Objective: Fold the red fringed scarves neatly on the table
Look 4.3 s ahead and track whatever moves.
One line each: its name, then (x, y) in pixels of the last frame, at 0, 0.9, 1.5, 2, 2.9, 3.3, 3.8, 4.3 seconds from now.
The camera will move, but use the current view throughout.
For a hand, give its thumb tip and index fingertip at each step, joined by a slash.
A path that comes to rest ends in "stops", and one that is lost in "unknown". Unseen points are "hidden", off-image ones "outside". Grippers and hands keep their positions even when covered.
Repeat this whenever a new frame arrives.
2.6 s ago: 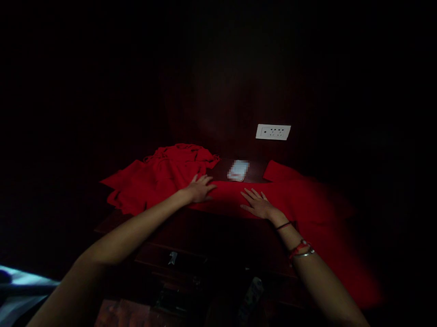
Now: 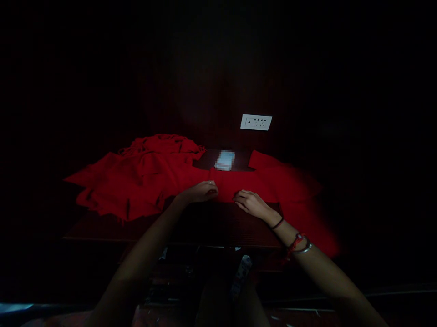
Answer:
right hand: (236, 203)/(234, 203) (236, 193)/(235, 182) (272, 186)/(270, 176) (230, 181)/(230, 170) (268, 175)/(270, 166) (250, 188)/(247, 179) (279, 173)/(282, 168) (283, 178)/(287, 172)

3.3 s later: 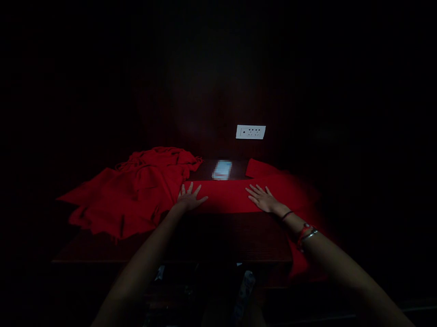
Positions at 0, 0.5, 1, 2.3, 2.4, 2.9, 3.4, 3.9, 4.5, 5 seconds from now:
red fringed scarf: (195, 193) (195, 195) (194, 195) (197, 195) (196, 195) (198, 197) (198, 196) (201, 194) (208, 183) (216, 194)
right hand: (248, 197)/(245, 189) (276, 181)/(279, 176) (281, 186)/(284, 180) (263, 177)/(265, 172) (263, 177)/(265, 172) (241, 207)/(237, 199) (241, 204)/(233, 200) (238, 203)/(236, 203) (264, 189)/(255, 180) (322, 191)/(318, 180)

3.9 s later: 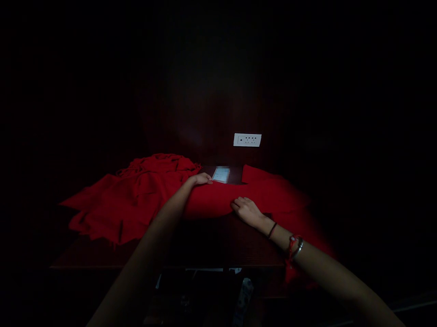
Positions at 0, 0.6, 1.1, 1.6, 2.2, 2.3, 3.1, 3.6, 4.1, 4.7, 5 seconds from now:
red fringed scarf: (199, 200) (207, 189) (214, 199) (211, 200) (193, 198) (191, 197) (193, 200) stops
left hand: (213, 184)/(211, 185) (227, 161)/(228, 162) (277, 164)/(279, 165) (273, 184)/(272, 174) (214, 208)/(215, 202) (207, 206)/(210, 202) unknown
right hand: (236, 208)/(233, 208) (259, 194)/(251, 186) (315, 196)/(311, 186) (311, 202)/(307, 195) (253, 209)/(248, 206) (248, 207)/(244, 206) (260, 214)/(254, 212) (257, 215)/(253, 215) (260, 215)/(254, 213) (260, 214)/(255, 209) (264, 209)/(258, 205)

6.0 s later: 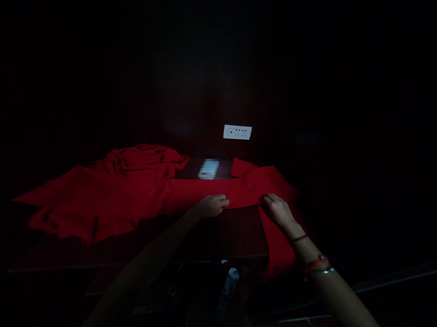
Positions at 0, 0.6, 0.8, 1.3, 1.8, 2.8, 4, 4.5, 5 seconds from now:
left hand: (222, 208)/(225, 207) (222, 195)/(223, 187) (218, 198)/(212, 187) (218, 198)/(211, 186) unknown
right hand: (263, 202)/(262, 201) (244, 191)/(242, 182) (245, 188)/(246, 177) (232, 192)/(231, 179) (270, 181)/(270, 176) unknown

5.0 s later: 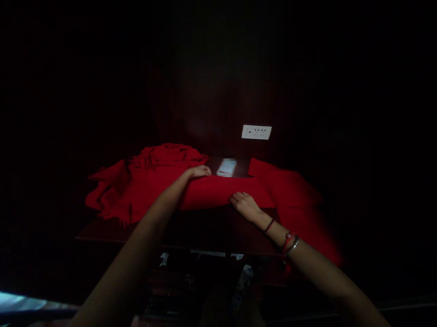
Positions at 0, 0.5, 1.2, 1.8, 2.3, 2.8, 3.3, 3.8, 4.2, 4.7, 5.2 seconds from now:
red fringed scarf: (197, 193) (212, 174) (216, 192) (211, 188) (211, 187) (210, 186) (211, 181) (211, 188) stops
left hand: (210, 175)/(211, 177) (231, 147)/(234, 146) (285, 166)/(285, 161) (224, 199)/(240, 190) unknown
right hand: (234, 203)/(231, 203) (273, 177)/(265, 170) (314, 197)/(309, 192) (271, 189)/(264, 184) (282, 176)/(282, 175) (287, 174)/(284, 175) (279, 186)/(274, 185) (276, 174)/(282, 181) (276, 186)/(270, 170) (279, 177)/(277, 177) (278, 180)/(274, 172)

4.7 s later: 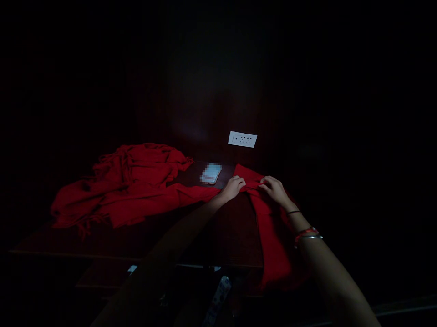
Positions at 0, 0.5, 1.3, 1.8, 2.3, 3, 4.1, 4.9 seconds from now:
left hand: (244, 184)/(245, 186) (244, 195)/(246, 191) (242, 191)/(245, 188) (255, 196)/(254, 194) (259, 191)/(261, 186) (259, 192)/(260, 191) (235, 190)/(243, 187) (222, 200)/(228, 190)
right hand: (260, 185)/(259, 185) (259, 188)/(256, 180) (261, 194)/(261, 188) (263, 193)/(262, 191) (270, 190)/(269, 185) (267, 192)/(264, 192) (267, 192)/(263, 185) (272, 190)/(267, 187)

